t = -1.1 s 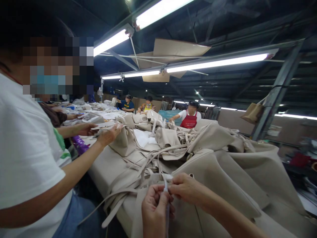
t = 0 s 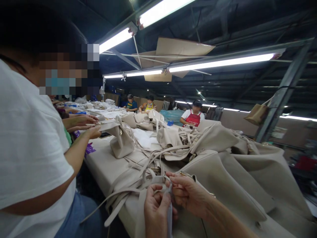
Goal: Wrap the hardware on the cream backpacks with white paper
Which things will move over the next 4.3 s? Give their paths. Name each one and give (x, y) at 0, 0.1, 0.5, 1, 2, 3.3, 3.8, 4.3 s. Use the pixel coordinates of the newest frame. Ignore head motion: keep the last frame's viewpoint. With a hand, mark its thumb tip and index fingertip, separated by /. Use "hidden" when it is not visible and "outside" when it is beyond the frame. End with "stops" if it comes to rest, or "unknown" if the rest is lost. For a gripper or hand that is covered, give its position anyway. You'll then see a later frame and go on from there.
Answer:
cream backpack: (171, 215) (171, 215) (174, 218) (174, 218) (177, 223) (172, 211) (166, 187) (147, 175)
white wrapping paper strip: (169, 198) (168, 197) (165, 191) (164, 195) (167, 212) (158, 198) (168, 132) (169, 113)
left hand: (169, 189)/(162, 192) (169, 189)/(164, 193) (168, 191)/(166, 197) (167, 188)/(165, 192) (171, 190)/(169, 198) unknown
right hand: (170, 180)/(168, 175) (169, 180)/(169, 174) (165, 186)/(164, 172) (166, 183)/(165, 173) (165, 183)/(163, 173) (165, 181)/(153, 167) (173, 129)/(180, 131) (177, 100)/(179, 103)

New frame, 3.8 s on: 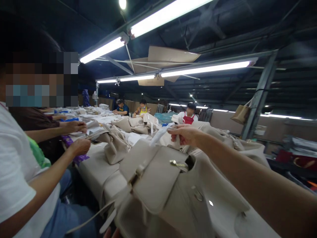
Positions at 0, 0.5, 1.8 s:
cream backpack: (158, 188) (140, 178) (146, 147)
white wrapping paper strip: (159, 136) (158, 119) hidden
right hand: (164, 132)/(170, 134) (165, 108)/(166, 110) (186, 151)/(183, 147)

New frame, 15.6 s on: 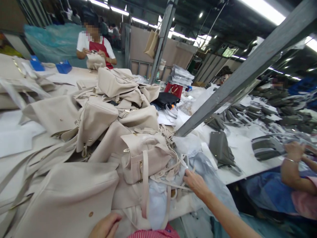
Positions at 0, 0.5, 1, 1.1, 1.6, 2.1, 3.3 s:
cream backpack with loose straps: (146, 157) (146, 157) (148, 157) (146, 157) (139, 159) (134, 154) (131, 149)
right hand: (188, 178)/(186, 183) (197, 170)/(194, 174) (192, 151)/(188, 150) (191, 154)/(189, 156) (186, 178)/(180, 176) (192, 174)/(191, 176) outside

